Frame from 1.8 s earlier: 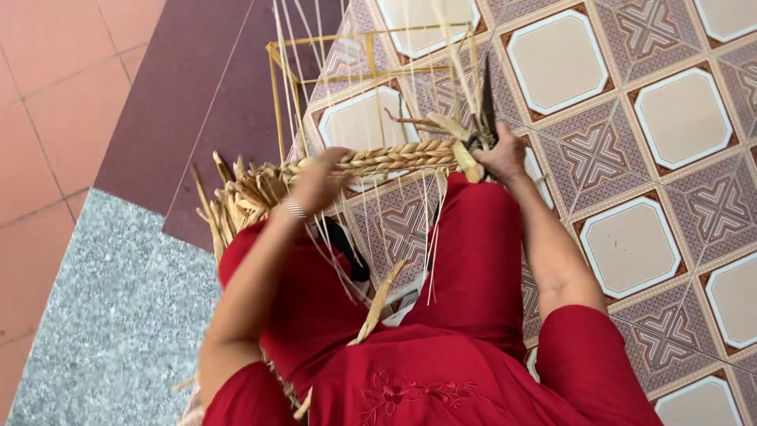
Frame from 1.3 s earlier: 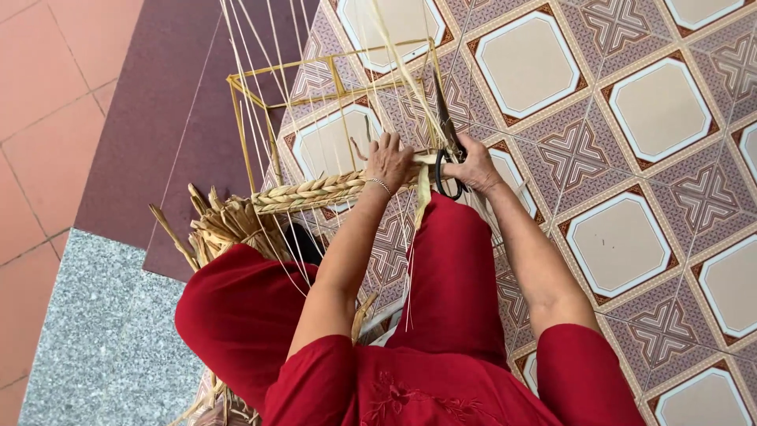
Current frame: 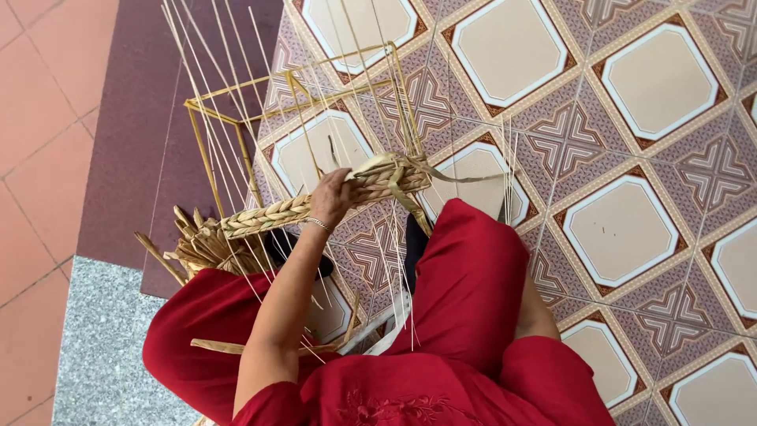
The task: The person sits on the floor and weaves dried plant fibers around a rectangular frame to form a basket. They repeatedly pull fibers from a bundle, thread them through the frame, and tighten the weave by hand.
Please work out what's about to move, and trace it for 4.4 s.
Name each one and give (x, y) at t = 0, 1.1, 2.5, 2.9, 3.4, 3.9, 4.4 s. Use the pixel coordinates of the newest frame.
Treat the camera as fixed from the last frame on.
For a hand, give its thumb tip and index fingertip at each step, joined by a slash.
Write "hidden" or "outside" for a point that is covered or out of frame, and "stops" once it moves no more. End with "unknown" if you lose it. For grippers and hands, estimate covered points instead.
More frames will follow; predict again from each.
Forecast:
rectangular basket frame with woven rows: (317, 154) (317, 149) (327, 147) (331, 161) (321, 168) (321, 168) (310, 167)
dried fiber strand: hidden (421, 132) (467, 166) (470, 192) (555, 231) (275, 283) (196, 272)
left hand: (349, 182)/(350, 172) (247, 197)/(217, 186) (212, 200)/(217, 200) (232, 218)/(222, 215) (305, 224)/(298, 204) (150, 222)/(169, 215) (312, 233)/(307, 224)
right hand: (497, 229)/(512, 223) (424, 152)/(431, 151) (455, 186)/(451, 182) (462, 209)/(465, 188) (569, 186)/(588, 174) (401, 247)/(397, 235) (419, 193)/(421, 190)

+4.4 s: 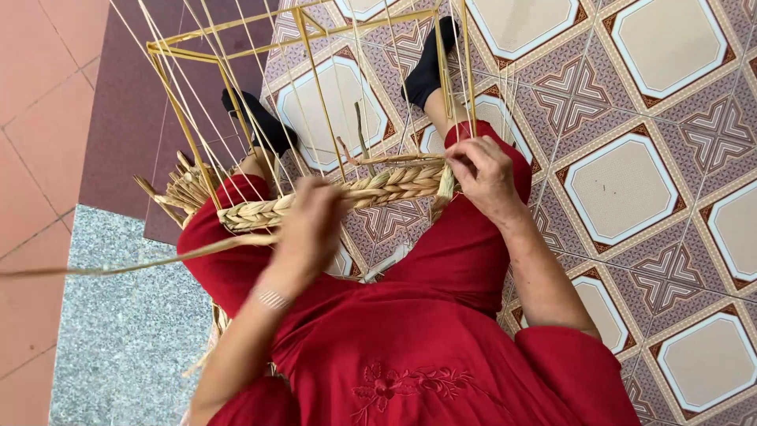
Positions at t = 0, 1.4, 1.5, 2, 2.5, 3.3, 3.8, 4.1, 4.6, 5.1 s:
dried fiber strand: (213, 248) (279, 224) (278, 225) (270, 226) (283, 248) (281, 245) (285, 204) (304, 172) (307, 168) (259, 239)
left hand: (337, 203)/(332, 193) (394, 171)/(404, 175) (377, 158)/(388, 165) (417, 147)/(409, 138) (425, 193)/(423, 179) (368, 188)/(361, 185) (396, 187)/(392, 175) (400, 191)/(409, 169) (373, 171)/(388, 183) (384, 198)/(381, 170)
right hand: (448, 158)/(451, 155) (438, 159)/(428, 151) (439, 171)/(428, 157) (442, 175)/(431, 164) (426, 160)/(429, 156) (431, 153)/(437, 151) (421, 184)/(411, 165) (424, 170)/(420, 165) (419, 164)/(417, 160) (411, 172)/(410, 172)

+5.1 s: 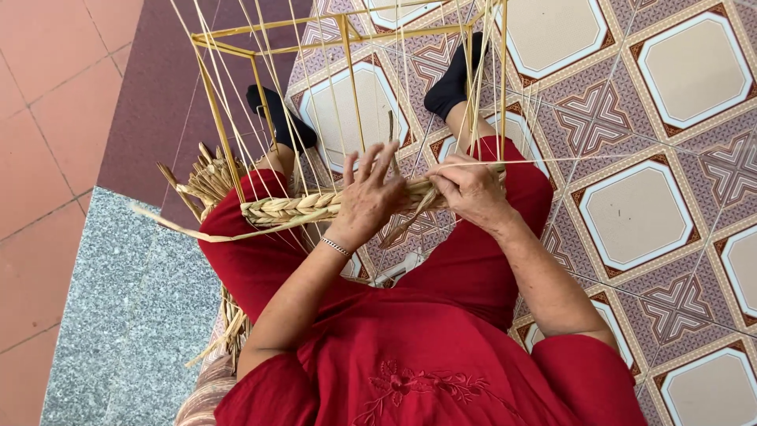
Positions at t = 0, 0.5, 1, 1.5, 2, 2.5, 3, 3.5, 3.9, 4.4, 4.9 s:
dried fiber strand: (278, 228) (284, 234) (280, 238) (288, 265) (299, 265) (282, 205) (317, 164) (316, 165) (305, 130) (271, 228) (265, 222)
left hand: (403, 200)/(403, 172) (401, 216)/(397, 191) (412, 175)/(407, 149) (418, 193)/(415, 177) (385, 187)/(375, 183) (395, 197)/(388, 199) (405, 169)/(390, 173) (388, 188)/(395, 190) (395, 204)/(385, 179) (352, 221)/(343, 223) (358, 190)/(362, 177)
right hand: (432, 177)/(431, 176) (437, 158)/(433, 147) (429, 179)/(424, 170) (420, 175)/(424, 173) (423, 164)/(433, 166) (417, 194)/(408, 176) (420, 181)/(413, 179) (411, 171)/(408, 169) (411, 192)/(416, 189) (410, 181)/(415, 179) (401, 199)/(390, 184)

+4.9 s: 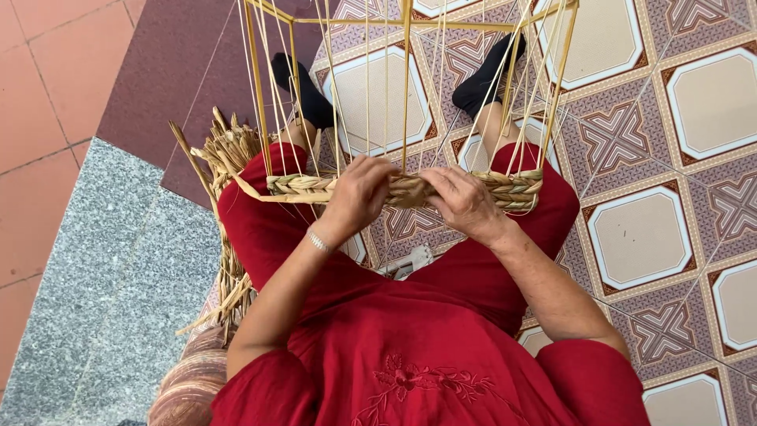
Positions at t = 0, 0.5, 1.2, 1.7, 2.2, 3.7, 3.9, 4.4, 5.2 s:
rectangular basket frame with woven rows: (405, 116) (408, 115) (408, 115) (412, 127) (409, 119) (407, 116) (414, 123) (424, 123) (430, 128)
tied bundle of dried fibers: (225, 166) (225, 166) (225, 166) (225, 166) (242, 226) (211, 274) stops
dried fiber strand: (290, 199) (299, 200) (313, 228) (304, 224) (344, 225) (348, 230) (357, 240) (317, 229) (323, 230)
dried fiber strand: hidden hidden hidden hidden hidden (201, 174) (239, 153) (301, 176) (312, 176)
left hand: (389, 178)/(396, 165) (426, 159)/(422, 160) (404, 184)/(403, 162) (352, 186)/(350, 171) (260, 218)/(222, 219) (204, 175)/(211, 171) (248, 164)/(231, 153) (423, 186)/(419, 169) (404, 237)/(395, 220)
right hand: (428, 192)/(420, 175) (431, 183)/(428, 176) (420, 183)/(414, 173) (426, 166)/(423, 160) (438, 173)/(441, 165) (442, 179)/(440, 163) (439, 182)/(437, 169) (437, 194)/(442, 191) (437, 167)/(430, 161)

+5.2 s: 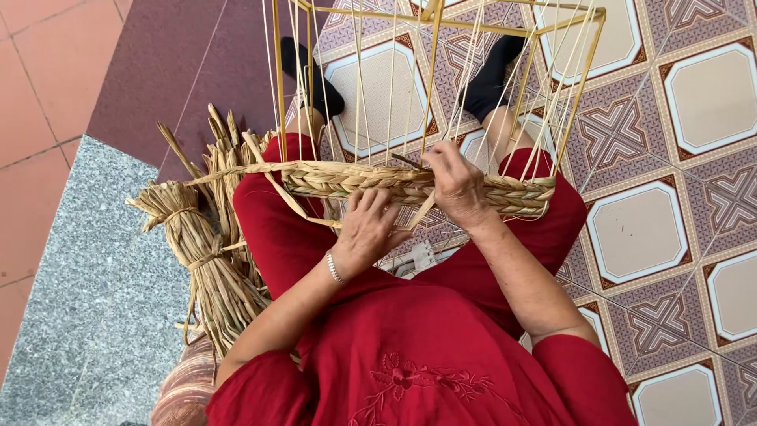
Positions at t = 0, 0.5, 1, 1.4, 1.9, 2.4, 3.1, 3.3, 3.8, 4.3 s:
rectangular basket frame with woven rows: (428, 118) (429, 117) (426, 118) (425, 122) (425, 121) (429, 116) (431, 117) (431, 117) (424, 123) (397, 107)
dried fiber strand: (310, 167) (323, 169) (299, 171) (297, 178) (297, 177) (303, 183) (301, 182) (299, 184) (287, 199) (282, 188)
left hand: (403, 228)/(393, 211) (318, 173)/(325, 169) (423, 147)/(433, 123) (412, 148)/(403, 121) (402, 153)/(396, 137) (408, 165)/(396, 136) (414, 158)/(403, 145) (410, 154)/(401, 126) (349, 166)/(360, 190) (126, 209)/(140, 200)
right hand: (435, 158)/(428, 152) (430, 175)/(430, 173) (433, 166)/(437, 155) (428, 172)/(425, 166) (427, 174)/(422, 157) (432, 170)/(428, 146) (432, 175)/(429, 150) (435, 172)/(430, 149) (420, 172)/(423, 157) (410, 174)/(420, 161)

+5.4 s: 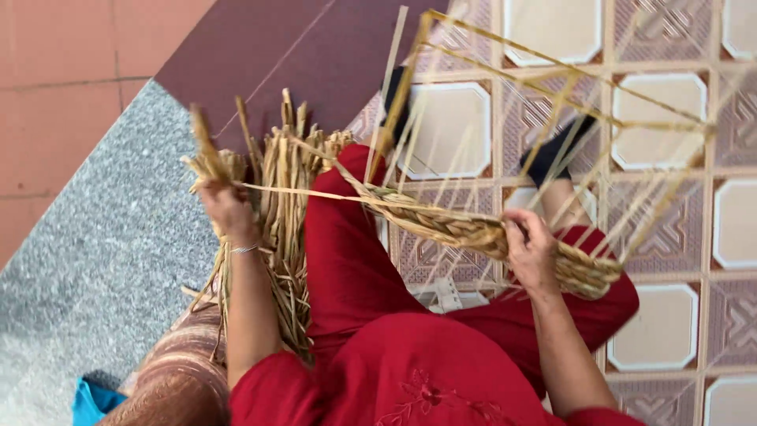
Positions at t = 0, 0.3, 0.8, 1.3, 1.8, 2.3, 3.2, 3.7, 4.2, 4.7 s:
dried fiber strand: (361, 189) (351, 172) (372, 188) (375, 236) hidden hidden hidden hidden hidden hidden
dried fiber strand: (208, 151) (328, 183) (371, 192) (350, 235) (406, 168) (393, 160) (382, 181) (356, 204) (377, 190) (370, 197)
left hand: (229, 184)/(224, 177) (415, 205)/(414, 200) (459, 226)/(459, 203) (427, 258)/(433, 248) (444, 178)/(415, 166) (477, 223)/(459, 210) (456, 213)/(475, 221) (449, 233)/(439, 216) (448, 247)/(442, 241) (492, 223)/(503, 206)
right hand: (509, 220)/(510, 212) (524, 215)/(514, 205) (511, 218)/(510, 220) (508, 214)/(497, 205) (493, 232)/(489, 220) (504, 222)/(500, 219) (496, 214)/(499, 207) (495, 208)/(496, 215) (497, 202)/(495, 198) (494, 208)/(501, 196)

